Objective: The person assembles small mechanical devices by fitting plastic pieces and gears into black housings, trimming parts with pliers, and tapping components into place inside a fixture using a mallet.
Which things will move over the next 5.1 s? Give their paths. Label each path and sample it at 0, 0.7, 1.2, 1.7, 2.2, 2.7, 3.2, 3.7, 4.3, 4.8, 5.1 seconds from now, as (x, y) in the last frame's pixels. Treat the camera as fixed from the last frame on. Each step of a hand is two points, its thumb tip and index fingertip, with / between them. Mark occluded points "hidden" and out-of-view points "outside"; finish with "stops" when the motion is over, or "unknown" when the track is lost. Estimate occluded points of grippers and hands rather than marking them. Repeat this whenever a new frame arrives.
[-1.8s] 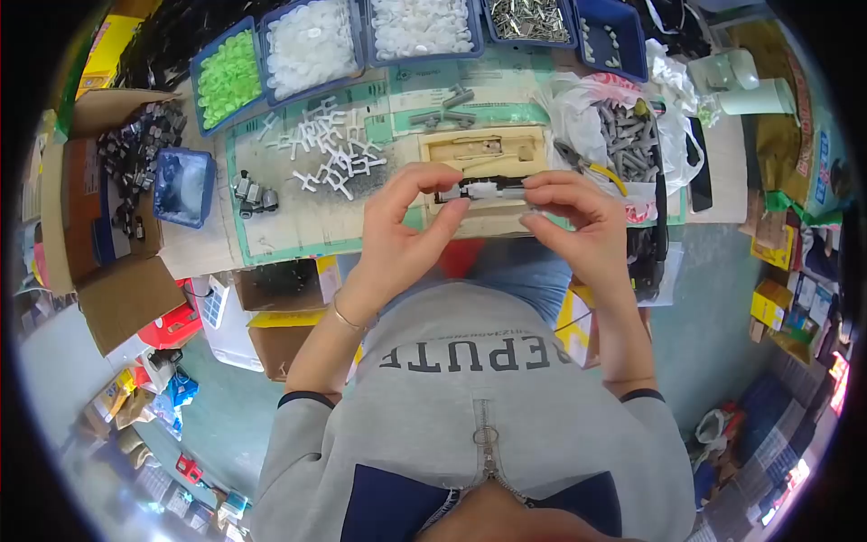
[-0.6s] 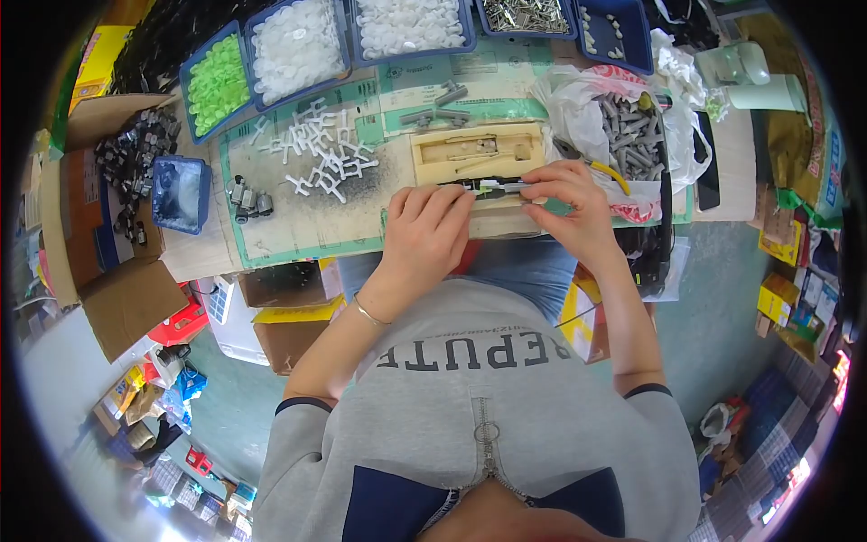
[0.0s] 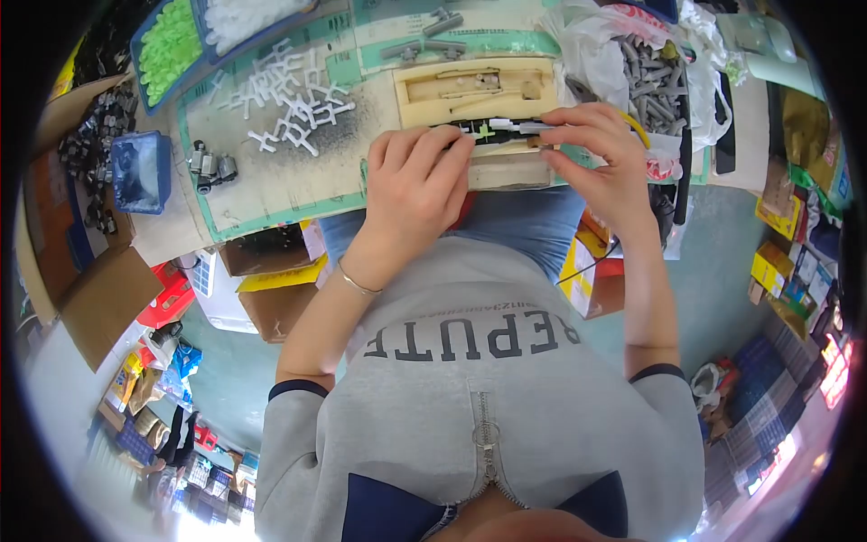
black housing cover: hidden hidden hidden hidden hidden hidden hidden outside (482, 191) (453, 118) (494, 136)
left hand: (457, 163)/(468, 140) (462, 161)/(472, 130) (465, 162)/(481, 136) (471, 160)/(478, 131) (171, 1)/outside (147, 11)/(140, 9) outside (183, 19)/outside (422, 213)/(461, 190) (423, 148)/(424, 119) (471, 158)/(479, 136)
right hand: (553, 155)/(550, 134) (549, 150)/(542, 132) (539, 150)/(534, 132) (556, 139)/(556, 116) (580, 145)/(584, 120) (562, 142)/(590, 103) (562, 140)/(590, 103) (476, 72)/(477, 8) (495, 178)/(478, 182) (696, 86)/(696, 75) (685, 77)/(687, 63)

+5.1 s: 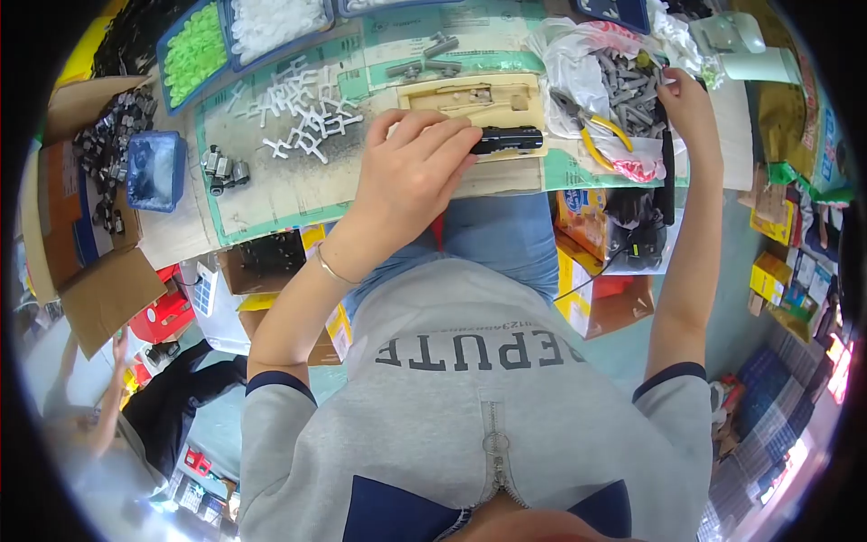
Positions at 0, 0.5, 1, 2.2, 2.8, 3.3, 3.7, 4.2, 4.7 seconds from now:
black housing cover: (488, 140) (496, 137) (499, 137) (452, 142) (452, 142) (452, 142) (452, 142) (456, 140) (487, 104)
yellow-faced mallet: (668, 144) (701, 150) (590, 177) (588, 174) (504, 184) (428, 170) (497, 165) (684, 116) (681, 147)
left hand: (467, 158)/(474, 136) (478, 156)/(484, 134) (476, 159)/(481, 138) (481, 202)/(488, 181) (480, 209)/(478, 200) (484, 214)/(485, 201) (484, 212)/(481, 200) (494, 195)/(491, 164) (489, 134)/(469, 105)
right hand: (661, 83)/(663, 71) (700, 89)/(687, 90) (564, 146)/(561, 132) (557, 132)/(556, 124) (471, 158)/(474, 141) (405, 146)/(411, 126) (477, 142)/(490, 140) (671, 86)/(684, 64) (584, 152)/(600, 141)

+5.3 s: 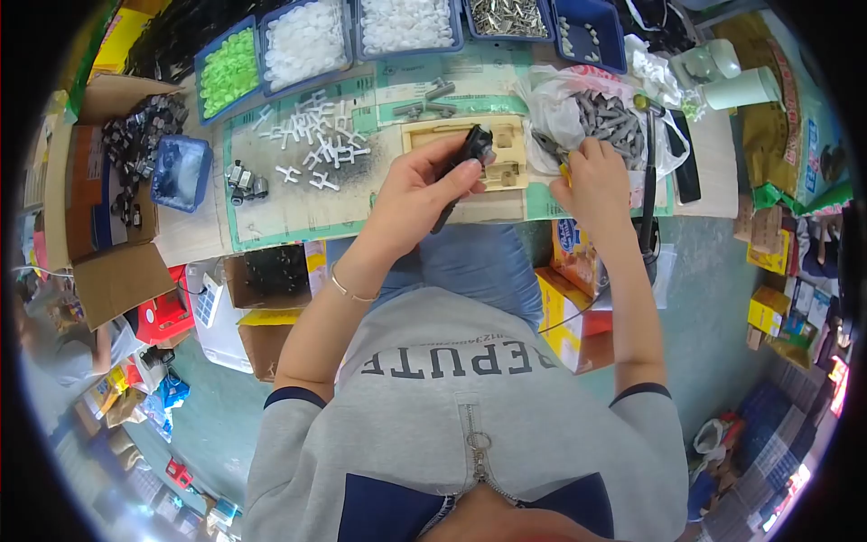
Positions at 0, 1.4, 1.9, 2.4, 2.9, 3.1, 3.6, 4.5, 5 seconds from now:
black housing base: (466, 165) (434, 157) (401, 174) (417, 180) (379, 228) (339, 253) hidden hidden hidden
black housing cover: (463, 163) (441, 158) (406, 173) (425, 175) (388, 224) (349, 250) hidden hidden hidden
yellow-handled pliers: (562, 161) (500, 184) (551, 155) (546, 166) stops
left hand: (476, 162)/(483, 142) (441, 156)/(442, 132) (372, 104)/(401, 102) (364, 100)/(392, 122) (325, 148)/(354, 147) (297, 219)/(308, 196) (287, 270)/(275, 252) (147, 238)/(122, 239) outside
right hand: (568, 178)/(577, 167) (487, 214)/(508, 219) (533, 174)/(543, 183) (439, 251)/(444, 199) (414, 285)/(402, 251) (376, 290)/(367, 263) (405, 257)/(401, 244) (396, 256)/(393, 248) (383, 277)/(384, 270)

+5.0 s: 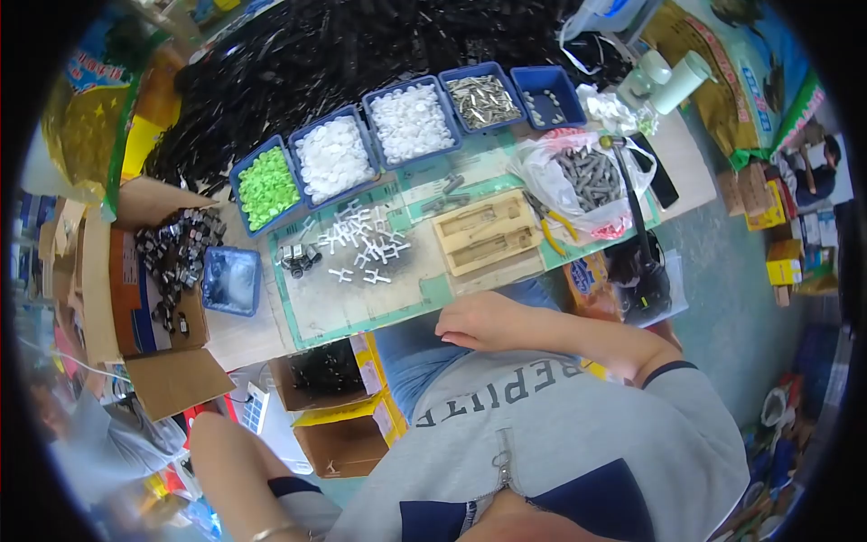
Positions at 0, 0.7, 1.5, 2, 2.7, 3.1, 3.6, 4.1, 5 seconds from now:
black housing base: hidden hidden hidden (464, 60) (482, 246) stops
small silver motor: hidden hidden hidden hidden hidden hidden (282, 251) (422, 261) (463, 253)
left hand: outside (287, 501)/outside (402, 297)/(378, 279) (402, 292)/(388, 275) (324, 285)/(301, 273) (305, 263)/(287, 248) (297, 258)/(280, 246) (421, 273)/(418, 258) (449, 226)/(441, 212)
right hand: (448, 341)/(447, 336) (439, 335)/(434, 330) (478, 29)/(473, 17) (459, 68)/(454, 53) (506, 280)/(489, 248) (498, 275)/(490, 244) (498, 271)/(490, 242) (499, 269)/(489, 243) (516, 239)/(512, 210)

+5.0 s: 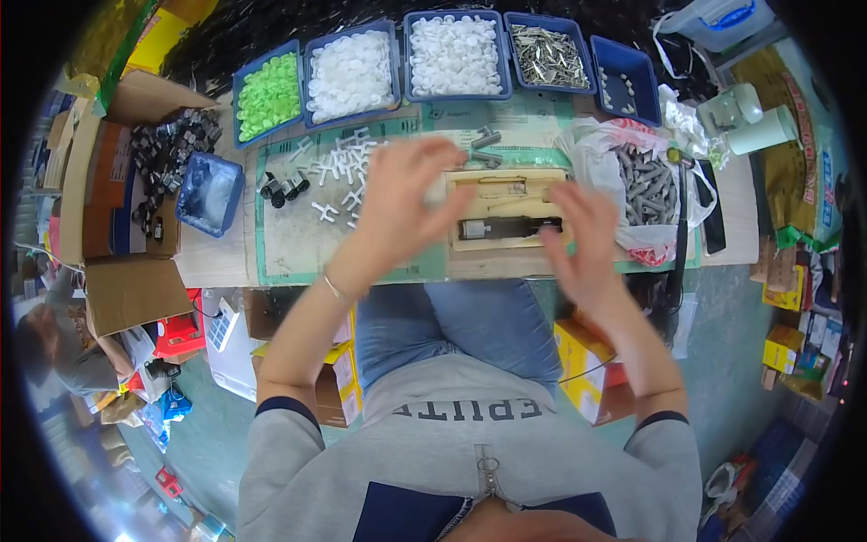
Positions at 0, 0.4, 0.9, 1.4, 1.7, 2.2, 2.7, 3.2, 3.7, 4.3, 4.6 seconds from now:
white plastic gear: hidden hidden hidden (444, 89) (468, 148) (483, 182) (499, 233) (490, 226) stops
metal axle pin: hidden hidden hidden (517, 81) (485, 155) (489, 182) (504, 233) hidden hidden hidden (495, 226)
left hand: (466, 190)/(460, 168) (474, 60)/(461, 53) (472, 42)/(466, 39) (427, 92)/(433, 76) (440, 145)/(462, 139) (474, 191)/(470, 175) (479, 263)/(484, 241) (481, 246)/(489, 231) (476, 249)/(487, 235) (477, 247)/(486, 222) (380, 113)/(374, 98)
right hand: (544, 231)/(551, 194) (540, 57)/(544, 45) (535, 50)/(536, 48) (523, 77)/(522, 59) (496, 153)/(507, 134) (504, 181)/(506, 157) (510, 237)/(515, 226) (508, 222)/(509, 213) (507, 224)/(505, 217) (524, 155)/(532, 140) (554, 57)/(552, 42)

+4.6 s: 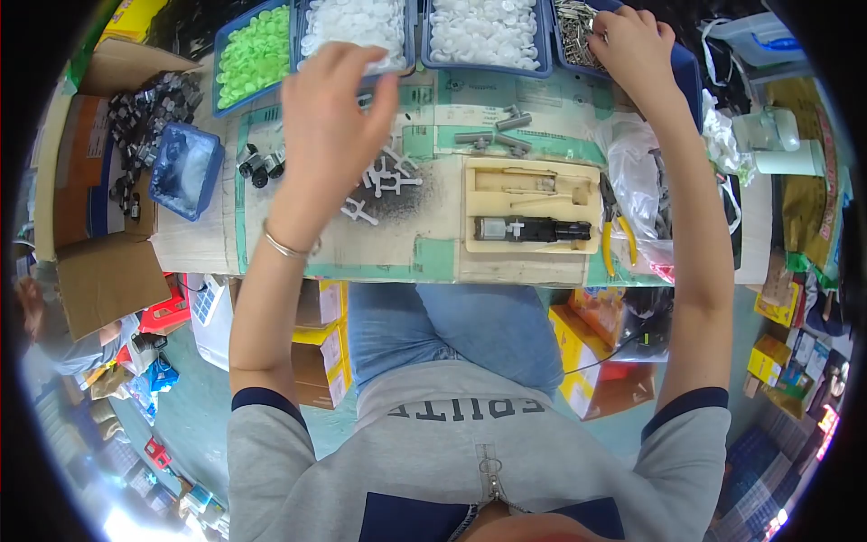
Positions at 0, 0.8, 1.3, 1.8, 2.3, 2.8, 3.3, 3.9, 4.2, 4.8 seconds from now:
white plastic gear: hidden hidden hidden hidden (490, 116) (512, 138) (526, 151) (517, 258) (522, 249) (530, 235)
metal axle pin: hidden hidden (572, 49) (561, 70) (512, 124) (529, 146) (534, 154) hidden hidden hidden
left hand: (389, 79)/(383, 60) (393, 21)/(383, 19) (391, 24)/(386, 20) (390, 17)/(385, 13) (471, 100)/(479, 106) (494, 128)/(501, 129) (520, 168)/(517, 144) (498, 283)/(512, 268) (516, 279)/(525, 266) (517, 274)/(527, 253)
right hand: (602, 39)/(601, 21) (608, 22)/(605, 17) (595, 41)/(594, 37) (576, 74)/(579, 69) (529, 138)/(542, 132) (538, 162)/(553, 160) (545, 165)/(555, 158) (532, 274)/(532, 260) (546, 254)/(549, 241) (540, 241)/(543, 229)

